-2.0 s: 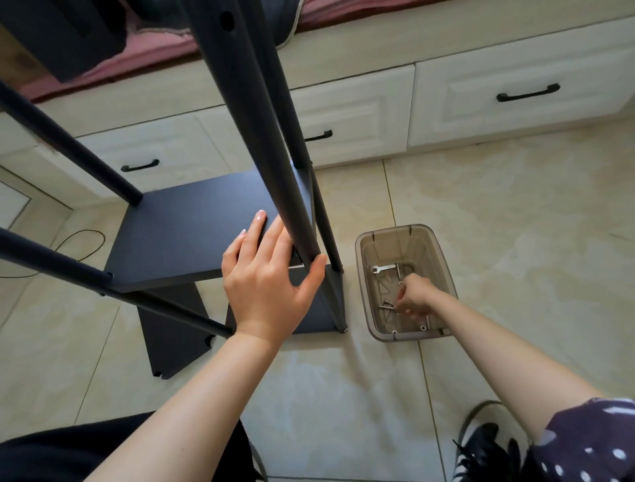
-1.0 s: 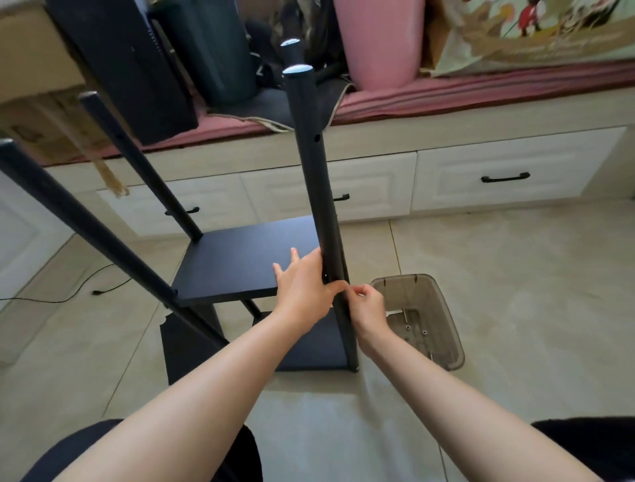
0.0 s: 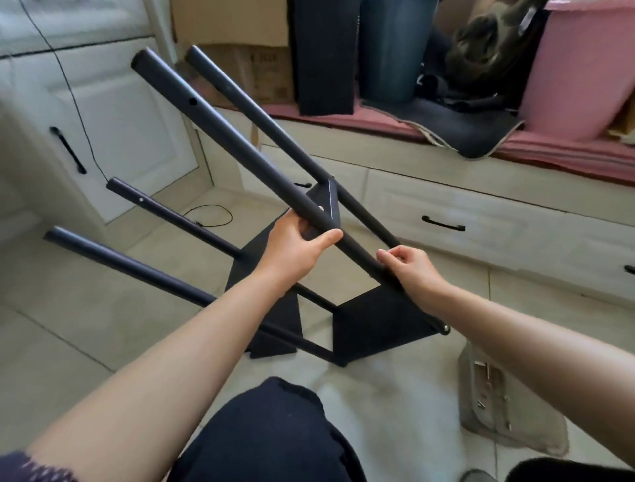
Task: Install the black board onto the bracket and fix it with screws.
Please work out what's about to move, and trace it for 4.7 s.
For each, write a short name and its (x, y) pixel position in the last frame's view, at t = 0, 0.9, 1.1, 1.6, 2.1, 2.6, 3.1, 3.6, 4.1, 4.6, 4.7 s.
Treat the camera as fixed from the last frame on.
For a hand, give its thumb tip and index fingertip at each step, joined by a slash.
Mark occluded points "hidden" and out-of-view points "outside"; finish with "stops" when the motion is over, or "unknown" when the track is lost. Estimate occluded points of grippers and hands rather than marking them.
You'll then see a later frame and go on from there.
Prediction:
black metal shelf rack: (278, 253) (290, 271) (287, 272) (283, 276) (281, 275) (283, 268) (287, 263) (279, 270) (277, 277) stops
left hand: (339, 231)/(324, 207) (292, 264)/(285, 250) (289, 264)/(279, 256) (281, 281)/(273, 272) (281, 279)/(270, 299) (285, 282)/(291, 241) (284, 284)/(295, 252) (280, 297)/(287, 266) (280, 305)/(286, 274) stops
right hand: (376, 249)/(376, 262) (345, 252)/(350, 254) (338, 254)/(344, 258) (328, 266)/(335, 267) (298, 267)/(306, 270) (300, 267)/(307, 272) (306, 274)/(309, 272) (284, 286)/(290, 286) (277, 301)/(276, 301) (276, 307)/(275, 307) (277, 306)/(275, 306)

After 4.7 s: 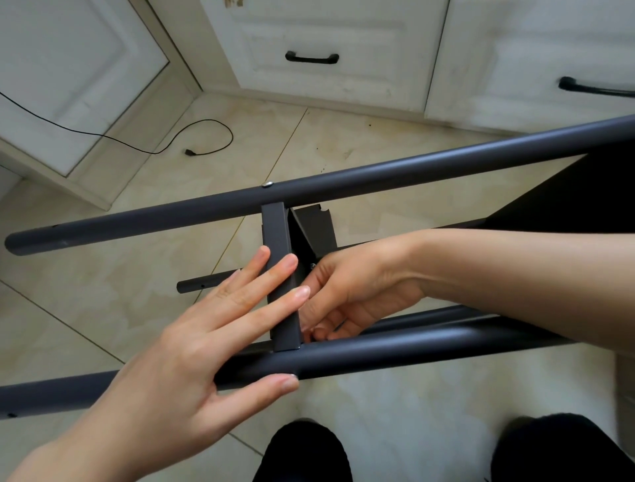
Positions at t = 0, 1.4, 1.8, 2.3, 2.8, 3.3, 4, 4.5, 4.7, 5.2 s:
black metal shelf rack: (288, 293) (292, 286) (293, 285) (293, 287) (294, 284) (290, 282) stops
left hand: (295, 370)/(301, 281) (300, 363)/(307, 275) (301, 360)/(309, 274) (300, 363)/(305, 273) (300, 359)/(307, 274) (299, 357)/(303, 268) (302, 353)/(305, 268) (303, 359)/(306, 269) (303, 358)/(305, 267) (300, 350)/(306, 267)
right hand: (296, 329)/(291, 334) (302, 322)/(311, 331) (301, 319)/(307, 330) (298, 326)/(311, 336) (298, 322)/(310, 331) (300, 316)/(311, 327) (301, 317)/(311, 325) (303, 322)/(310, 331) (302, 319)/(308, 327) (301, 316)/(304, 326)

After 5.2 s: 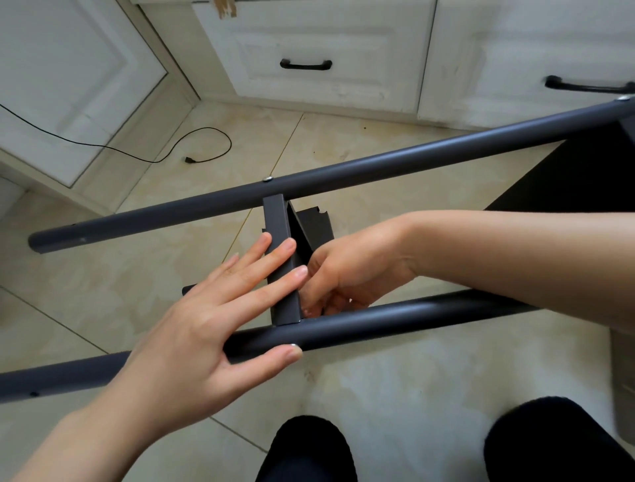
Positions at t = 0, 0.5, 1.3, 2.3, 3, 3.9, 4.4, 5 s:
black metal shelf rack: (288, 276) (300, 261) (313, 250) (302, 238) (347, 163) (422, 185) (464, 183) (482, 186)
left hand: (299, 343)/(303, 265) (295, 317)/(297, 245) (209, 341)/(221, 331) (122, 275)/(122, 260) unknown
right hand: (300, 313)/(303, 322) (312, 299)/(307, 292) (328, 295)/(316, 280) (339, 279)/(315, 252) outside/(595, 201) outside outside outside

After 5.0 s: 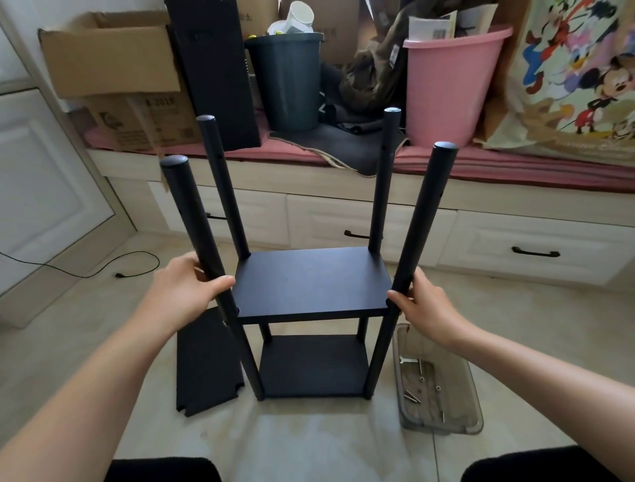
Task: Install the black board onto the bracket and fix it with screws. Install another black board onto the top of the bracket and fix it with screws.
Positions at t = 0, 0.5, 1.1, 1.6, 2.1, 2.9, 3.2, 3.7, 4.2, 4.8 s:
black metal shelf rack: (312, 283) (329, 279) (346, 276) (347, 283) stops
black notched shelf board: (206, 363) (206, 363) (206, 363) (206, 363) (200, 354) (204, 358) (205, 359) (194, 348) (174, 341) (254, 310)
left hand: (236, 277)/(222, 275) (253, 267)/(243, 265) (270, 273)/(264, 263) (200, 363)/(204, 370) (182, 403)/(181, 401) (185, 396)/(172, 391) (170, 389)/(159, 398) (158, 372)/(153, 374) (41, 326)/(79, 348) (114, 292)/(140, 314)
right hand: (389, 291)/(395, 284) (407, 289)/(412, 277) (424, 291)/(426, 300) (338, 372)/(343, 378) (243, 382)/(246, 389) (230, 387)/(240, 384) (228, 381)/(240, 381) (222, 358)/(219, 356) (251, 334)/(242, 337) (383, 271)/(369, 282)

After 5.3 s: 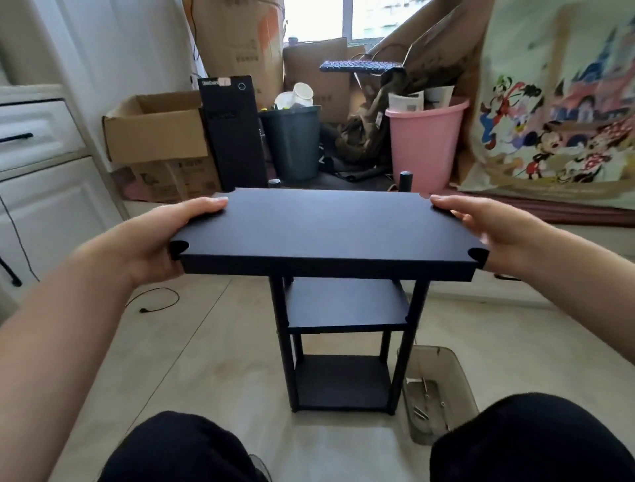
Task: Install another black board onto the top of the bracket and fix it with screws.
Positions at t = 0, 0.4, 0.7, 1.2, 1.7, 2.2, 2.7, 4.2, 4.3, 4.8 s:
black notched shelf board: (327, 229) (349, 173) (351, 171) (348, 195) (350, 194) (348, 187) (350, 186) (348, 194) stops
left hand: (226, 204)/(234, 216) (265, 156)/(264, 165) (271, 150)/(266, 163) (275, 176)/(273, 185) (277, 181)/(277, 190) (276, 166)/(273, 181) (280, 171)/(277, 179) (278, 172)/(282, 181) (278, 172)/(282, 179) (278, 169)/(281, 189)
right hand: (430, 203)/(422, 211) (428, 145)/(427, 159) (419, 153)/(420, 162) (409, 180)/(412, 189) (408, 174)/(408, 181) (407, 170)/(405, 177) (407, 165)/(408, 171) (405, 165)/(407, 179) (404, 166)/(409, 183) (407, 166)/(412, 185)

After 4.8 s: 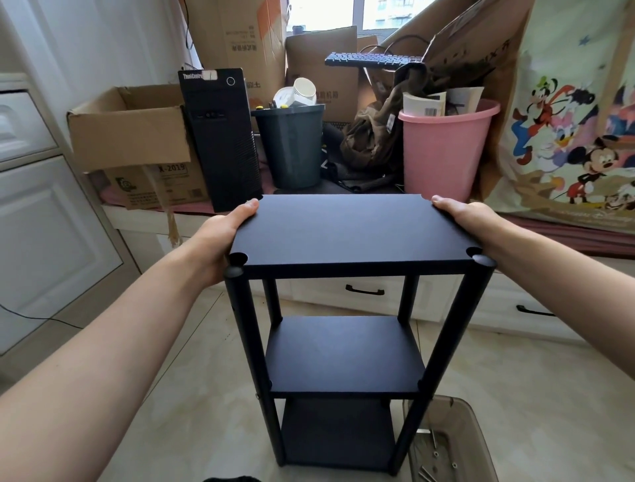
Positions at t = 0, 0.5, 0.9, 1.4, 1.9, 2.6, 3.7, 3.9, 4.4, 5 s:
black notched shelf board: (352, 232) (350, 238) (354, 228) (360, 231) (361, 230) (367, 228) (363, 220) (363, 227) (361, 238) (357, 238)
left hand: (258, 198)/(263, 222) (259, 207)/(265, 231) (260, 202)/(266, 215) (266, 208)/(270, 227) (262, 211)/(275, 230) (266, 205)/(285, 231) (270, 202)/(276, 227) (271, 219)/(275, 238) (270, 227)/(272, 245) (270, 227)/(274, 243)
right hand: (428, 195)/(433, 218) (428, 200)/(435, 226) (426, 196)/(427, 211) (434, 199)/(430, 208) (438, 206)/(432, 213) (441, 202)/(433, 210) (442, 198)/(437, 208) (441, 198)/(437, 209) (436, 204)/(438, 216) (436, 208)/(436, 218)

